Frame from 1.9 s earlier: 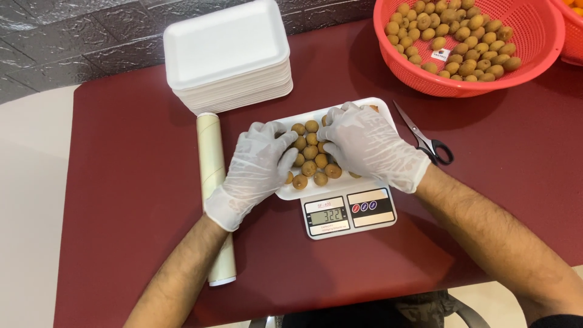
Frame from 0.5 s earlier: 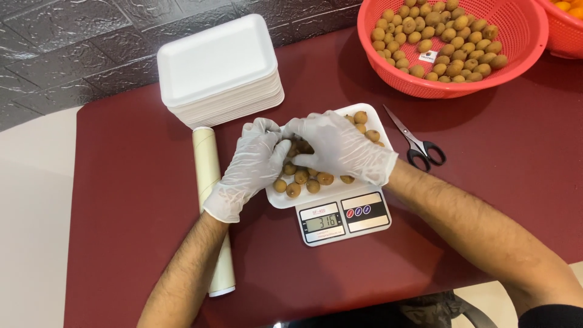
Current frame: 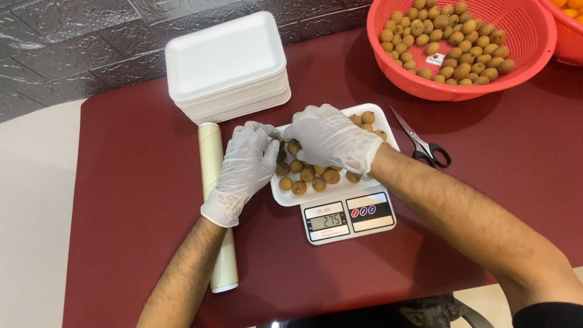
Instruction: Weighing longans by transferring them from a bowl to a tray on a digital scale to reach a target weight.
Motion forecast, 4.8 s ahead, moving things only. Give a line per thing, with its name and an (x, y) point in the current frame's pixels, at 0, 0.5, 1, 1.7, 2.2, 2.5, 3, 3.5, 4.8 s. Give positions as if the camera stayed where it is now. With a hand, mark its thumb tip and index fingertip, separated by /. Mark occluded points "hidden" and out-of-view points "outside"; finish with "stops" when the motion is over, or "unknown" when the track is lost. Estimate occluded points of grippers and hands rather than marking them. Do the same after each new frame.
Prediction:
left hand: (275, 146)/(276, 138) (277, 146)/(277, 136) (316, 196)/(312, 162) (308, 182)/(305, 157) (295, 178)/(293, 153) (297, 181)/(294, 154) (290, 201)/(288, 182) (290, 200)/(292, 180) (407, 56)/(407, 53)
right hand: (299, 159)/(300, 142) (292, 140)/(286, 136) (345, 128)/(338, 120) (365, 118)/(358, 115) (362, 192)/(360, 169) (363, 180)/(365, 160) (377, 180)/(380, 162) (365, 181)/(371, 166) (479, 17)/(475, 14)

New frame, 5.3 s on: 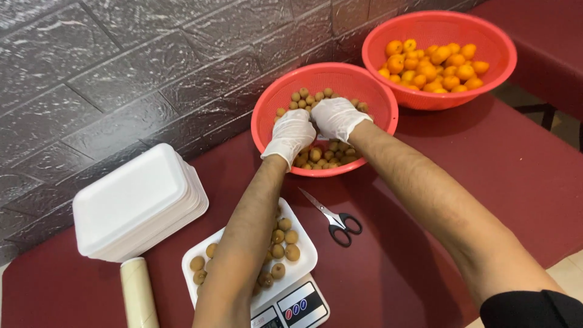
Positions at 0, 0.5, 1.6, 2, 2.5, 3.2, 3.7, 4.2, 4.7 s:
round brown longan: hidden hidden (282, 245) (297, 237) (295, 242) (289, 251) stops
left hand: (311, 124)/(311, 124) (308, 124)/(307, 126) (289, 246)/(284, 226) (294, 242)/(290, 230) (294, 248)/(290, 231) (286, 248)/(286, 240) (288, 249)/(287, 246) (293, 254)/(290, 244) (286, 252)/(286, 239)
right hand: (321, 129)/(317, 121) (318, 128)/(316, 119) (288, 251)/(281, 236) (305, 241)/(299, 227) (303, 247)/(300, 236) (304, 250)/(303, 246) (305, 241)/(305, 239) (302, 241)/(300, 237) (303, 245)/(300, 240)

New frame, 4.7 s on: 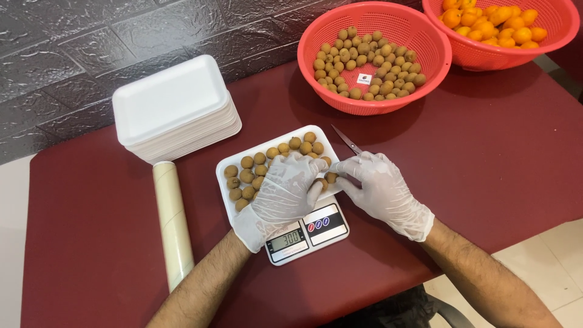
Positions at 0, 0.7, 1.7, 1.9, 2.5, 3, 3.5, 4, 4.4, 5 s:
round brown longan: hidden hidden hidden hidden hidden hidden (310, 116) (246, 202) (241, 212) (240, 212)
left hand: (322, 181)/(324, 170) (324, 189)/(326, 173) (363, 81)/(357, 85) (361, 87)/(358, 90) (369, 65)/(371, 68) (353, 68)/(357, 73) (291, 107)/(287, 119) (221, 200)/(222, 195) (223, 214)/(222, 214) (221, 206)/(221, 209)
right hand: (339, 179)/(338, 174) (339, 175)/(338, 169) (371, 80)/(365, 77) (373, 79)/(368, 76) (373, 81)/(373, 71) (364, 78)/(361, 73) (309, 126)/(301, 109) (246, 213)/(244, 198) (245, 219)/(251, 208) (244, 198)/(251, 193)

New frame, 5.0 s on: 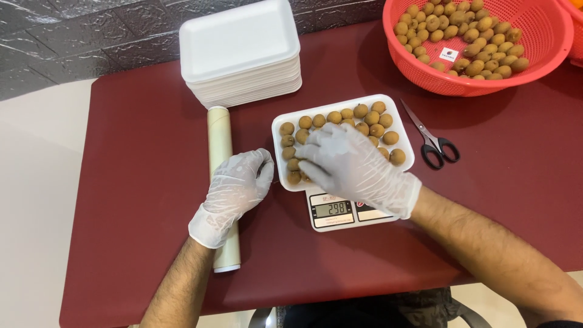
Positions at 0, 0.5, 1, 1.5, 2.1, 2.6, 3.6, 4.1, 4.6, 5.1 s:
round brown longan: (293, 178) (295, 170) (309, 176) (312, 179) (295, 181) stops
left hand: (271, 168)/(269, 171) (305, 177)/(299, 166) (310, 186)/(313, 171) (313, 181)/(309, 162) (305, 187)/(298, 164) (306, 188)/(302, 165) (315, 185)/(308, 165) (296, 173)/(292, 154) (299, 172)/(294, 154) (297, 180)/(296, 151)
right hand: (300, 164)/(307, 161) (396, 130)/(392, 122) (386, 168)/(380, 156) (359, 171)/(363, 156) (340, 180)/(346, 165) (337, 175)/(343, 162) (352, 170)/(358, 158) (389, 145)/(394, 138) (387, 144)/(391, 138) (387, 156)/(386, 145)

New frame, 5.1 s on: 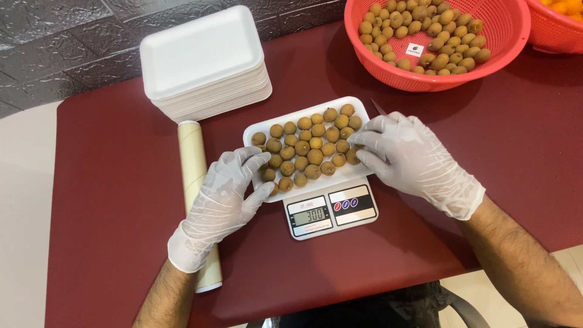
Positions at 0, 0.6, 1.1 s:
right hand: (360, 154)/(358, 144) (354, 174)/(360, 156) (339, 171)/(336, 161)

